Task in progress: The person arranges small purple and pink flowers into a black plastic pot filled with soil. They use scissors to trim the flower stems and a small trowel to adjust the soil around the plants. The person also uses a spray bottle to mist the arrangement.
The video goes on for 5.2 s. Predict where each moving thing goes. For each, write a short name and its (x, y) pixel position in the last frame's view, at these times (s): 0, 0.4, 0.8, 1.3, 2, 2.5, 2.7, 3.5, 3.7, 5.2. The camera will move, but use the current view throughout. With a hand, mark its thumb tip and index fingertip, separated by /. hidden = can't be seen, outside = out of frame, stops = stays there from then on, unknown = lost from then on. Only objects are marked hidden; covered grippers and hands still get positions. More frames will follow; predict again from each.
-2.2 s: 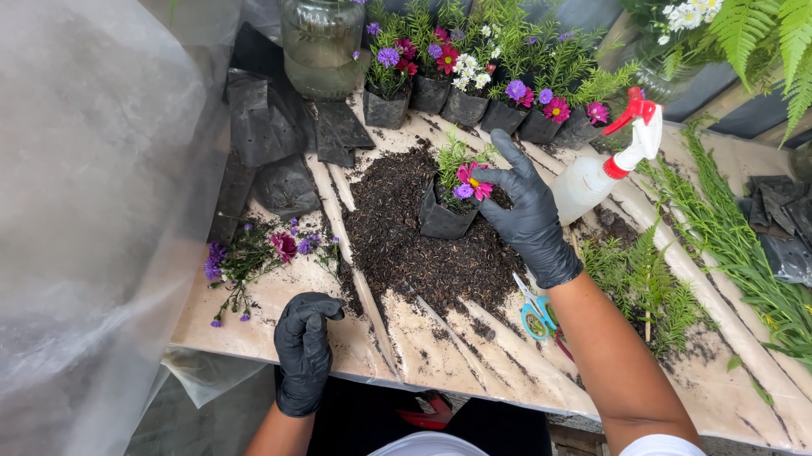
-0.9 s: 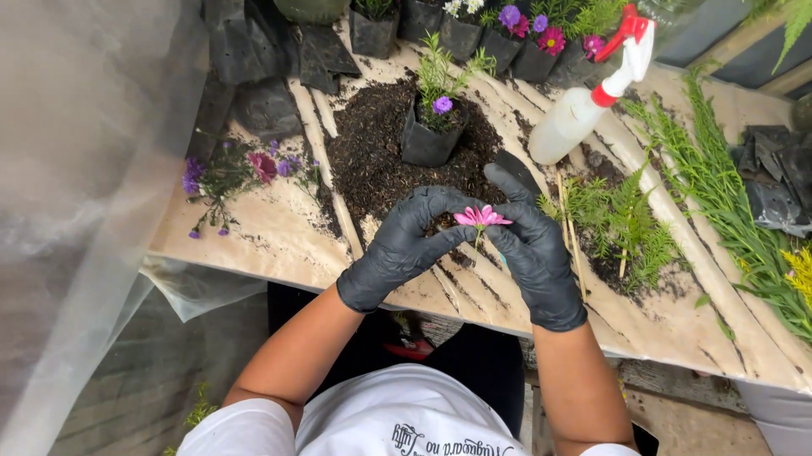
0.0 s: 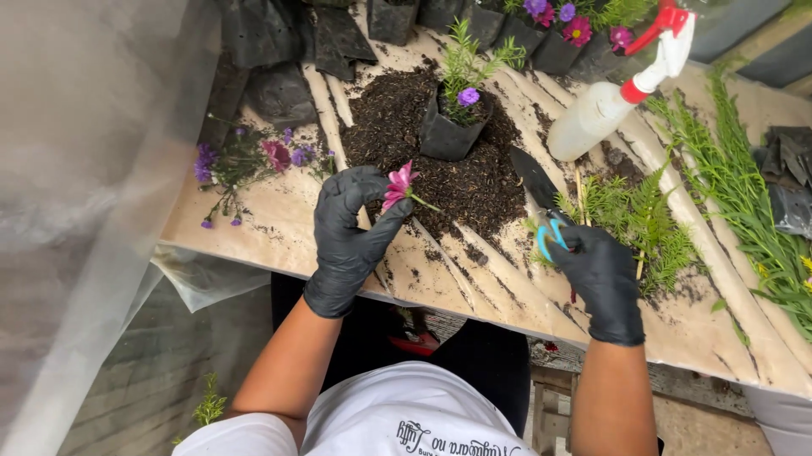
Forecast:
pink daisy flower: (402, 187) (448, 167) (480, 156) (488, 162) (495, 159) (500, 159) (496, 158) (490, 185) (492, 207) (486, 89)
blue-handled scissors: (549, 234) (529, 231) (503, 220) (507, 220) (513, 220) (514, 224) (513, 222) (526, 231) (532, 226) (532, 226)
left hand: (409, 198)/(388, 183) (456, 183)/(440, 167) (488, 166)/(474, 157) (496, 178)/(480, 170) (504, 174)/(493, 146) (506, 181)/(492, 161) (507, 185)/(493, 157) (474, 201)/(479, 188) (479, 230)/(476, 218) (352, 228)/(343, 218)
right hand: (542, 241)/(557, 229) (512, 252)/(523, 224) (484, 237)/(499, 208) (491, 232)/(503, 209) (499, 228)/(508, 210) (502, 232)/(510, 213) (500, 231)/(507, 213) (533, 246)/(541, 231) (527, 243)/(540, 201) (490, 103)/(488, 91)

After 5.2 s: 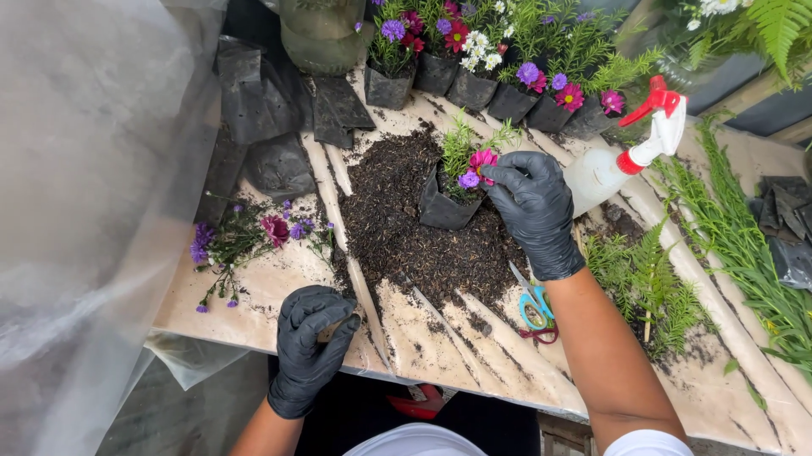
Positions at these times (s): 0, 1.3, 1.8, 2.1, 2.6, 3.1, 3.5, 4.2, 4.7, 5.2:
right hand: (487, 178)/(486, 169) (481, 179)/(482, 167) (492, 179)/(486, 172) (489, 178)/(482, 174) (485, 180)/(483, 173) (483, 180)/(486, 174) (482, 183)/(482, 174) (488, 189)/(482, 177) (489, 193)/(486, 178) (491, 195)/(481, 178)

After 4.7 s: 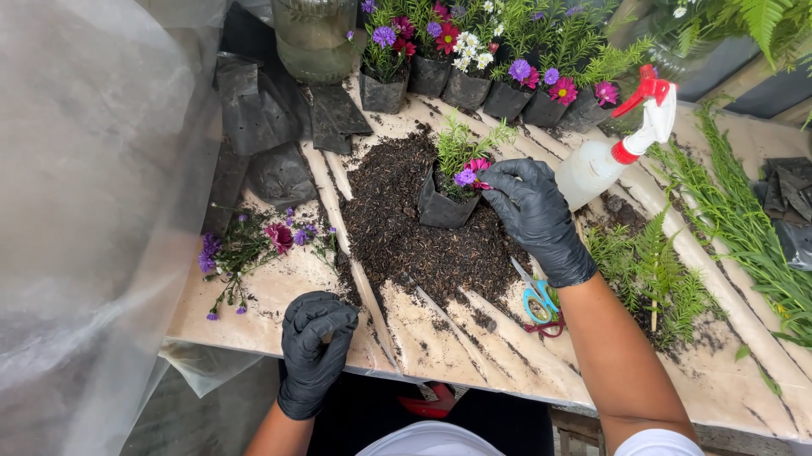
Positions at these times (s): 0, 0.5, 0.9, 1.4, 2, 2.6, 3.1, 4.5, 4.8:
pink daisy flower: (478, 172) (475, 175) (475, 178) (477, 179) (477, 179) (477, 179) (477, 177) (475, 310) (472, 320)
black plastic pot with greenery and purple flower: (448, 199) (448, 199) (448, 199) (448, 199) (448, 199) (451, 201) (453, 196) (446, 307) (451, 316)
left hand: (353, 318)/(348, 312) (350, 317)/(346, 312) (350, 317)/(345, 312) (348, 317)/(346, 312) (346, 317)/(345, 311) (438, 232)/(429, 138) (438, 231)/(436, 140) (458, 357)/(425, 252) (458, 361)/(431, 252)
right hand: (487, 191)/(482, 175) (488, 192)/(477, 176) (490, 192)/(473, 183) (526, 191)/(490, 167) (532, 275)/(537, 255) (513, 357)/(516, 345) (513, 360)/(516, 343) (447, 347)/(459, 286) (444, 340)/(451, 306)

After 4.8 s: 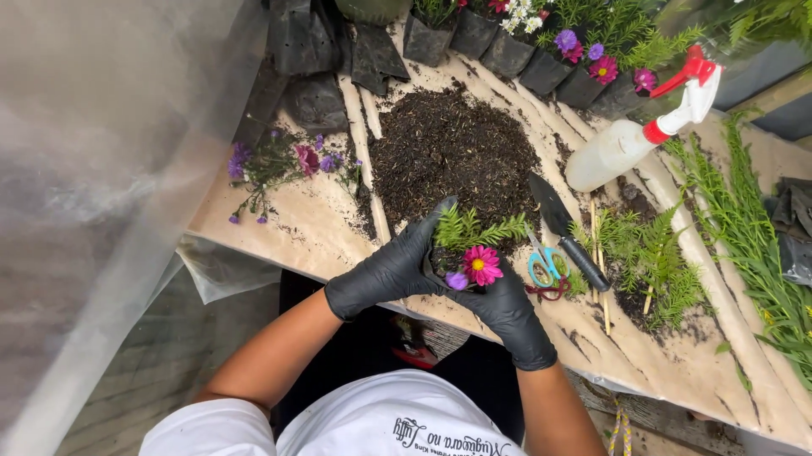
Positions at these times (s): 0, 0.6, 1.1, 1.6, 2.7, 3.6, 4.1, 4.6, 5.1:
pink daisy flower: (481, 265) (481, 263) (483, 265) (482, 252) (478, 263) (514, 146) (504, 135) stops
black plastic pot with greenery and purple flower: (459, 261) (458, 262) (461, 266) (457, 255) (459, 264) (488, 156) (480, 155) stops
left hand: (465, 294)/(457, 187) (436, 288)/(444, 224) (447, 293)/(447, 218) (451, 285)/(453, 209) (447, 287)/(453, 214) (487, 186)/(479, 109) (496, 132)/(474, 99) (458, 103)/(460, 80) (455, 100)/(460, 83)
right hand: (448, 285)/(459, 256) (437, 297)/(463, 249) (450, 292)/(468, 247) (439, 291)/(463, 236) (462, 284)/(464, 247) (465, 176)/(479, 134) (487, 175)/(515, 116) (549, 139)/(529, 112) (541, 139)/(526, 120)

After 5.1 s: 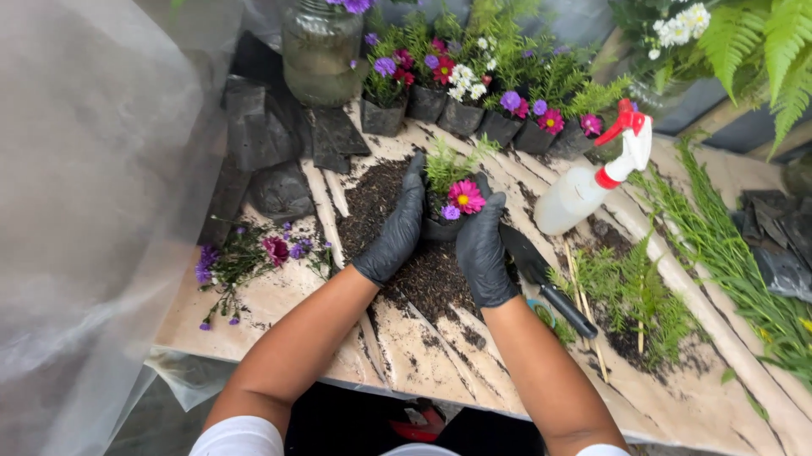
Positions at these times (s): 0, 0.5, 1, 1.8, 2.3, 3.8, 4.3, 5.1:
left hand: (413, 173)/(417, 154) (408, 173)/(411, 158) (398, 170)/(388, 131) (440, 254)/(424, 164) (442, 253)/(426, 166) (432, 227)/(403, 136) (432, 226)/(409, 155) (450, 245)/(414, 154)
right hand: (501, 199)/(486, 180) (497, 198)/(482, 175) (520, 195)/(531, 161) (433, 246)/(444, 187) (427, 247)/(438, 193) (449, 239)/(474, 178) (430, 245)/(473, 173) (429, 240)/(445, 187)

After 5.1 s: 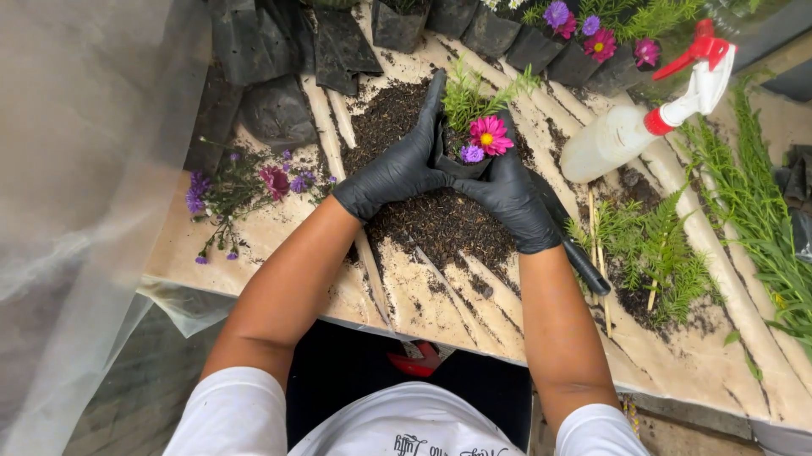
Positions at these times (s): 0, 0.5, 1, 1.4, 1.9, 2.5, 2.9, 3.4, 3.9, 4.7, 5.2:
left hand: (467, 186)/(437, 73) (468, 185)/(443, 80) (470, 181)/(446, 85) (475, 182)/(448, 85) (468, 181)/(445, 88) (472, 186)/(448, 83) (450, 188)/(430, 77) (464, 188)/(442, 95) (470, 187)/(449, 94) (473, 188)/(444, 85) (470, 193)/(443, 83)
right hand: (445, 179)/(469, 118) (477, 147)/(464, 122) (453, 186)/(501, 114) (457, 187)/(502, 113) (459, 179)/(500, 112) (454, 183)/(506, 106) (457, 188)/(482, 131) (448, 187)/(456, 149) (455, 176)/(478, 117) (465, 185)/(503, 114) (532, 142)/(511, 125)

